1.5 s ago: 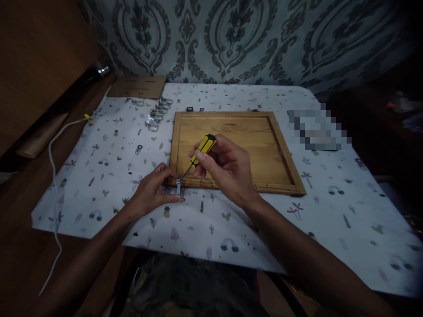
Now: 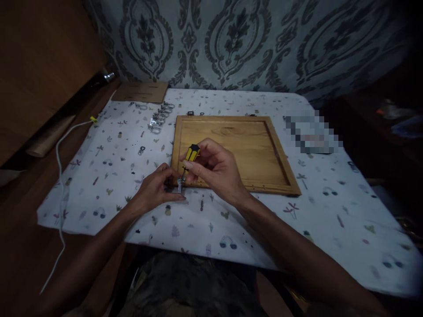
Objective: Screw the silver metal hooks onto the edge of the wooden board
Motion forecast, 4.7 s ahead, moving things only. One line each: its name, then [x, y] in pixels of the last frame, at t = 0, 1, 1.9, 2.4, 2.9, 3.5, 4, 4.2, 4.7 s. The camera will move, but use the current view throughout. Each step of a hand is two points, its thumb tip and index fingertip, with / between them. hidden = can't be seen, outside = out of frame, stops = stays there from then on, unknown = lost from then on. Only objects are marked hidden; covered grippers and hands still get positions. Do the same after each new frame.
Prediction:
yellow and black screwdriver: [188, 163] [187, 166] [183, 165] [185, 167] [187, 164] [198, 160] [193, 162] [190, 162] [186, 159]
right hand: [180, 164]/[192, 158] [180, 164]/[188, 156] [175, 161]/[176, 149] [177, 165]/[175, 152] [179, 163]/[182, 154] [192, 150]/[208, 148] [183, 156]/[200, 152] [187, 155]/[187, 142] [177, 154]/[181, 143]

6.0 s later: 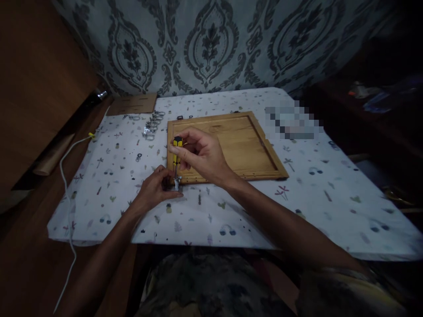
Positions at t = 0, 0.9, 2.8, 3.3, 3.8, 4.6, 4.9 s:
yellow and black screwdriver: [177, 156] [175, 160] [175, 166] [175, 164] [170, 165] [174, 162] [177, 161]
right hand: [165, 150]/[176, 146] [168, 154]/[166, 149] [160, 171]/[158, 165] [166, 165]/[159, 156] [156, 170]/[160, 161] [164, 158]/[173, 156] [168, 155]/[176, 154]

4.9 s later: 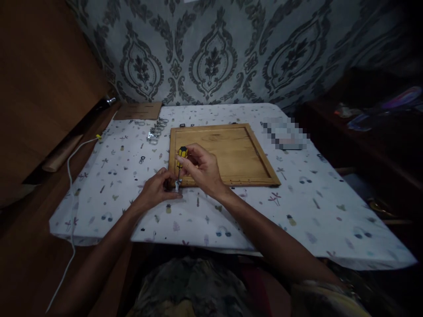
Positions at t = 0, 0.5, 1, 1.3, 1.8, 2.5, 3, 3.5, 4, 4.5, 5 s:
right hand: [173, 157]/[180, 157] [173, 158]/[179, 157] [171, 162]/[177, 160] [171, 161]/[175, 157] [171, 163]/[174, 158] [173, 164]/[176, 162] [175, 161]/[179, 160] [171, 164]/[178, 163] [170, 164]/[176, 164] [172, 164]/[178, 165] [177, 159]/[180, 162]

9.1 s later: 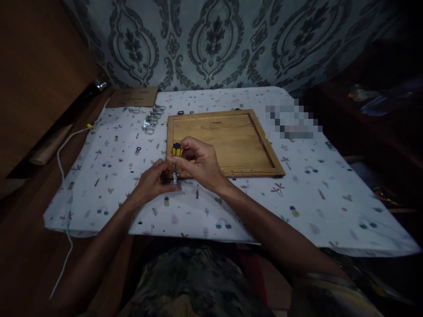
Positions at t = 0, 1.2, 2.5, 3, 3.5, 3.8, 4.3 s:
right hand: [163, 158]/[179, 157] [168, 153]/[180, 154] [166, 155]/[180, 152] [167, 154]/[174, 151] [166, 156]/[177, 152] [166, 158]/[173, 150] [169, 152]/[179, 151]

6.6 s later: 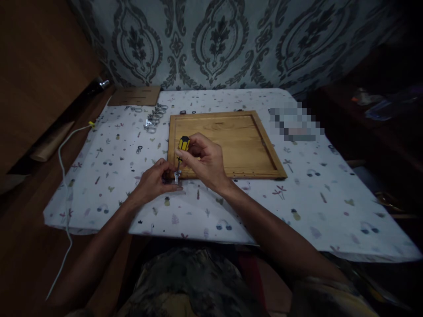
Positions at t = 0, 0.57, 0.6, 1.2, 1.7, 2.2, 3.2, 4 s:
right hand: [171, 150]/[184, 151] [169, 155]/[175, 146] [170, 154]/[174, 147] [171, 151]/[173, 147] [172, 151]/[173, 146] [173, 154]/[177, 150] stops

